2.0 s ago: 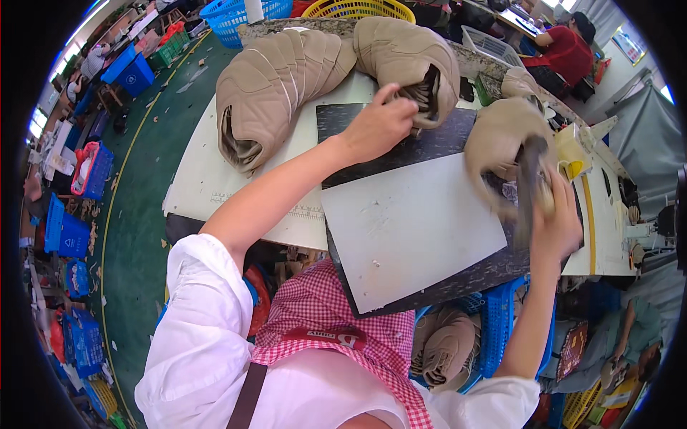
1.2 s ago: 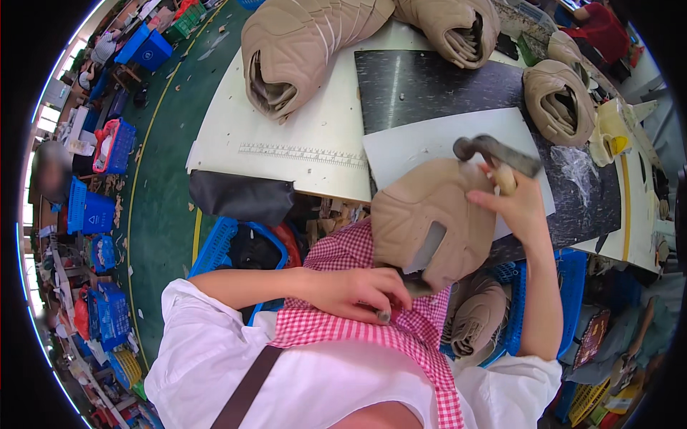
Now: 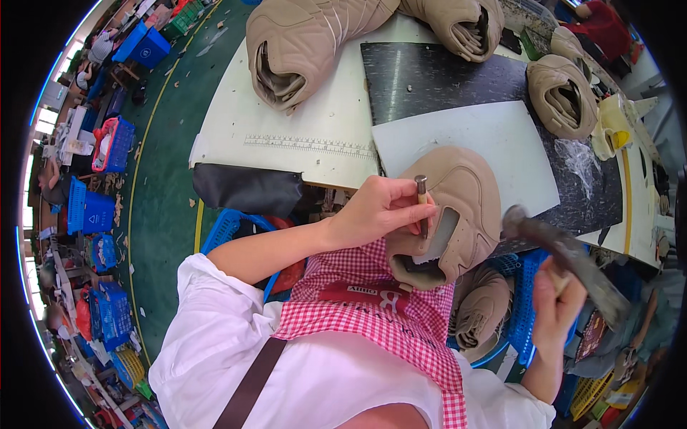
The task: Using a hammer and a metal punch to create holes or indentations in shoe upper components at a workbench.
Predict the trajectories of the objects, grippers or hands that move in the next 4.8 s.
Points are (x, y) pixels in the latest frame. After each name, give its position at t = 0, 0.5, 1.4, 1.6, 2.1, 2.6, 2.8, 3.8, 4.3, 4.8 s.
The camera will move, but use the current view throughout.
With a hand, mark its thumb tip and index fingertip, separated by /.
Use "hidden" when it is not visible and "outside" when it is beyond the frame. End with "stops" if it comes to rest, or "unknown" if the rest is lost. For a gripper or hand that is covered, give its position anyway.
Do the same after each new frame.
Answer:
hammer with wooden handle: (562, 261) (553, 252) (541, 236) (619, 304) (639, 262) (545, 213) (514, 178) (527, 279) (627, 323) (632, 272)
metal hole punch: (423, 204) (423, 190) (430, 173) (441, 177) (446, 174) (438, 167) (444, 170) (442, 229) (443, 211) (440, 201)
beige shoe upper: (447, 212) (447, 212) (447, 212) (447, 212) (447, 212) (447, 212) (447, 214) (435, 197) stops
left hand: (428, 212)/(428, 219) (429, 204)/(430, 204) (436, 200)/(432, 195) (445, 184)/(444, 187) (443, 183)/(439, 183) (438, 185)/(441, 178) (438, 184)/(445, 179) (432, 241)/(439, 231) (442, 229)/(443, 223) (443, 218)/(443, 212)
right hand: (539, 279)/(544, 264) (533, 268)/(539, 256) (519, 248)/(529, 240) (626, 311)/(627, 296) (612, 266)/(612, 252) (515, 220)/(528, 211) (487, 209)/(508, 191) (526, 298)/(533, 283) (606, 326)/(615, 307) (585, 308)/(594, 288)

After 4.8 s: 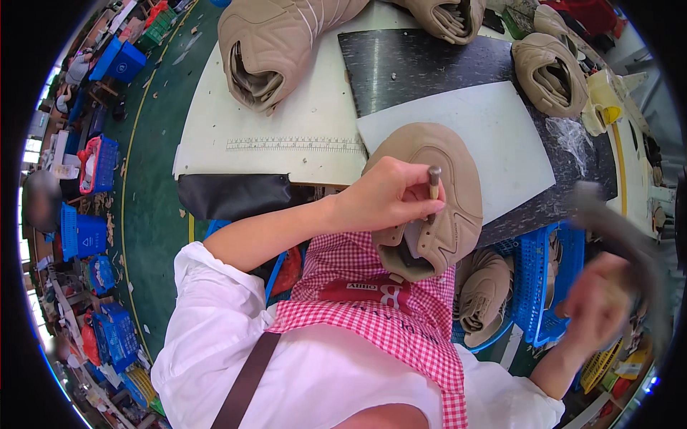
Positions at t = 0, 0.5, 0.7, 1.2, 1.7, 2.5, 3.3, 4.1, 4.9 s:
hammer with wooden handle: (633, 252) (635, 309) (520, 227) (526, 244) (583, 192) (546, 119) (518, 140) (514, 260) (624, 296)
metal hole punch: (434, 191) (444, 182) (437, 185) (441, 187) hidden hidden (416, 204) hidden (434, 177)
beige shoe upper: (429, 193) (429, 193) (429, 193) (429, 193) (546, 110) (563, 81) stops
beige shoe upper: (449, 15) (449, 15) (449, 15) (449, 15) outside (436, 201) (453, 203) stops
left hand: (439, 208)/(438, 202) (445, 202)/(446, 194) (432, 203)/(437, 194) (443, 196)/(442, 184) (446, 57)/(445, 50) (386, 282)/(395, 271) (423, 214)/(423, 213) (430, 237)/(436, 224) (439, 190)/(441, 181)
right hand: (589, 289)/(597, 269) (608, 292)/(620, 267) (493, 251)/(505, 235) (510, 248)/(521, 235) (592, 174)/(598, 151) (525, 132)/(528, 137) (511, 155)/(519, 142) (521, 272)/(528, 268) (604, 267)/(615, 243)

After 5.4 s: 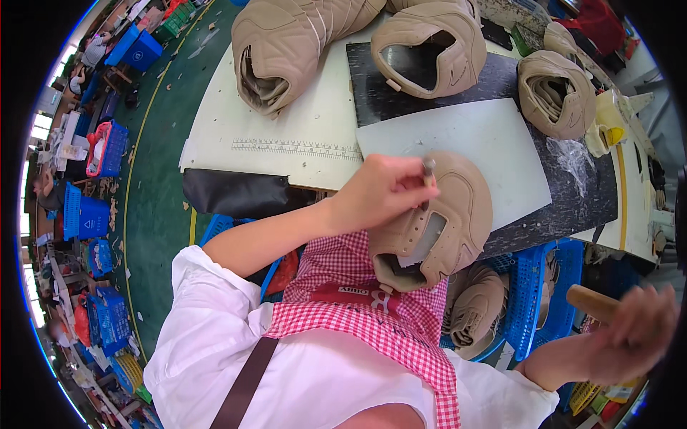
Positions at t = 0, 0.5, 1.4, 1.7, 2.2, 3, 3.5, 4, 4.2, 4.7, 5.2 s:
hammer with wooden handle: (606, 308) (486, 153) (590, 368) (553, 272) (551, 274) (590, 340) (588, 340) (426, 310) (580, 234) (556, 86) (481, 154)
metal hole punch: (428, 179) (418, 187) (446, 260) (436, 213) (436, 206) (450, 212) (452, 201) (406, 96) (397, 109) (405, 308) (376, 213)
beige shoe upper: (435, 217) (430, 221) (428, 211) (428, 211) (428, 211) (428, 211) (428, 211) (429, 228) (542, 129) (546, 78) (531, 78)
beige shoe upper: (429, 48) (429, 48) (429, 48) (429, 48) (429, 48) (429, 48) (429, 48) (435, 47) (433, 45) (432, 215) (432, 212)
left hand: (430, 195)/(432, 187) (424, 194)/(428, 194) (440, 263)/(437, 250) (436, 228)/(436, 224) (440, 222)/(435, 216) (443, 228)/(445, 219) (451, 215)/(449, 208) (394, 98)/(394, 90) (388, 124)/(388, 112) (393, 304)/(400, 294) (391, 240)/(394, 237)
right hand: (625, 326)/(643, 296) (461, 199)/(483, 170) (539, 280)/(542, 271) (529, 289)/(535, 277) (522, 290)/(528, 280) (600, 365)/(611, 346) (601, 361)/(613, 347) (450, 293)/(467, 264) (579, 193)/(591, 174) (554, 97)/(563, 84) (467, 187)/(482, 161)

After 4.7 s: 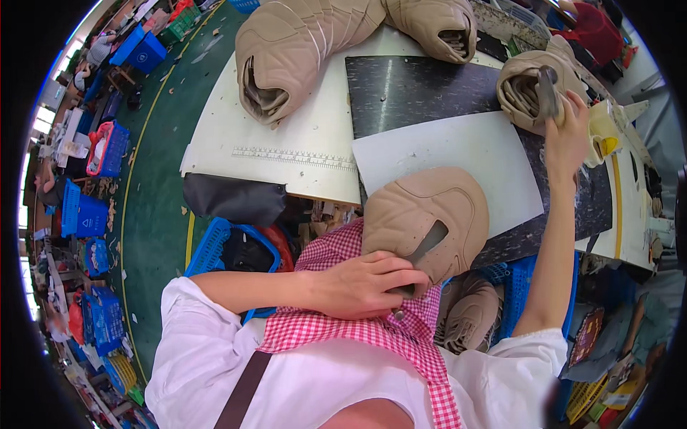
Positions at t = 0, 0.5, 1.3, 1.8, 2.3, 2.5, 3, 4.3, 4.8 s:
hammer with wooden handle: (551, 99) (475, 166) (500, 287) (489, 273) (477, 229) (480, 224) (586, 209) (610, 328) (538, 250)
metal hole punch: (398, 315) (372, 222) (402, 225) (412, 237) (402, 223) (397, 227) (405, 250) (442, 222) (438, 215)
left hand: (387, 311)/(394, 302) (386, 248)/(389, 245) (400, 234)/(403, 230) (408, 245)/(408, 231) (402, 230)/(407, 230) (399, 239)/(401, 240) (407, 266)/(402, 251) (429, 226)/(424, 217) (426, 222)/(428, 211)
right hand: (548, 110)/(557, 96) (461, 198)/(477, 172) (475, 300)/(481, 288) (475, 307)/(484, 282) (468, 238)/(475, 231) (470, 226)/(486, 208) (548, 257)/(554, 242) (537, 302)/(546, 299) (523, 276)/(528, 262)

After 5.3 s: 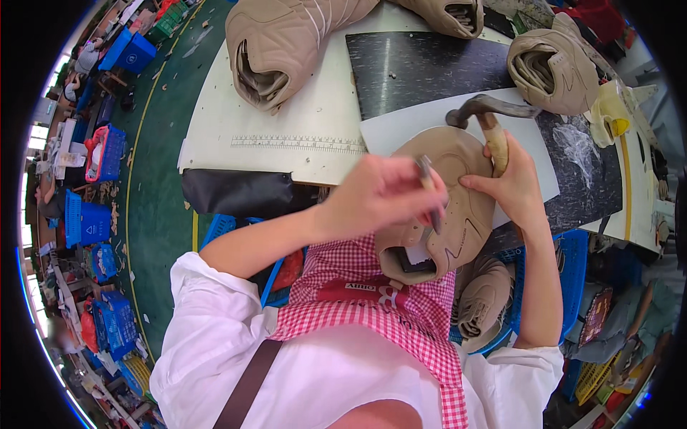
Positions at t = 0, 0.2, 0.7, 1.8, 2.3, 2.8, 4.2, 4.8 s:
hammer with wooden handle: (489, 116) (486, 127) (605, 340) (521, 258) (537, 224) (529, 231) (554, 123) (497, 165)
metal hole punch: (429, 191) (437, 205) (455, 243) hidden (461, 211) (458, 191) hidden (419, 215)
beige shoe upper: (439, 199) (432, 199) (548, 66) stops
beige shoe upper: (450, 14) (450, 14) (450, 14) (450, 14) (450, 14) (450, 14) (428, 204) (441, 208)
left hand: (435, 197)/(438, 198) (438, 221)/(437, 218) (439, 242)/(436, 235) (448, 238)/(442, 226) (452, 216)/(450, 206) (453, 203)/(450, 197) (386, 297)/(391, 288) (421, 233)/(424, 231)
right hand: (466, 182)/(488, 156) (463, 178)/(488, 155) (593, 331)/(590, 301) (510, 288)/(520, 269) (508, 268)/(518, 260) (495, 267)/(504, 259) (528, 134)/(536, 124) (475, 189)/(497, 160)

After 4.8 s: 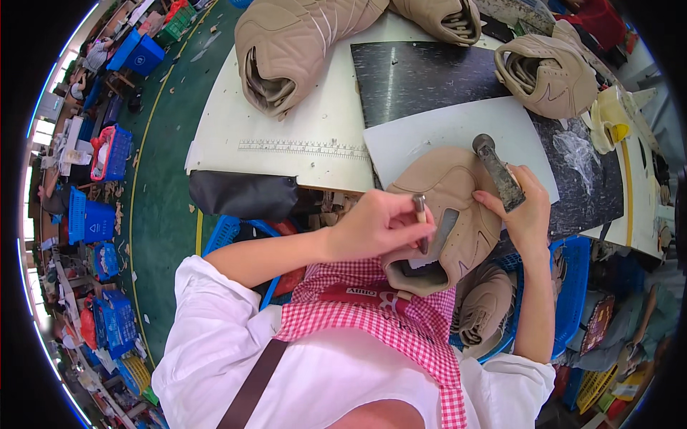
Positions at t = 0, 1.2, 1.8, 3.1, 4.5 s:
hammer with wooden handle: (499, 174) (574, 258) (610, 326) (488, 160) (561, 264)
metal hole punch: (422, 221) (422, 196) (440, 195) (439, 214) (440, 202)
left hand: (424, 239)/(427, 237) (431, 207)/(433, 205) (439, 208)/(441, 203) (444, 226)/(442, 225) (446, 213)/(445, 213)
right hand: (477, 197)/(500, 169) (550, 288)/(563, 268) (601, 315)/(612, 284) (465, 197)/(491, 169) (536, 289)/(545, 272)

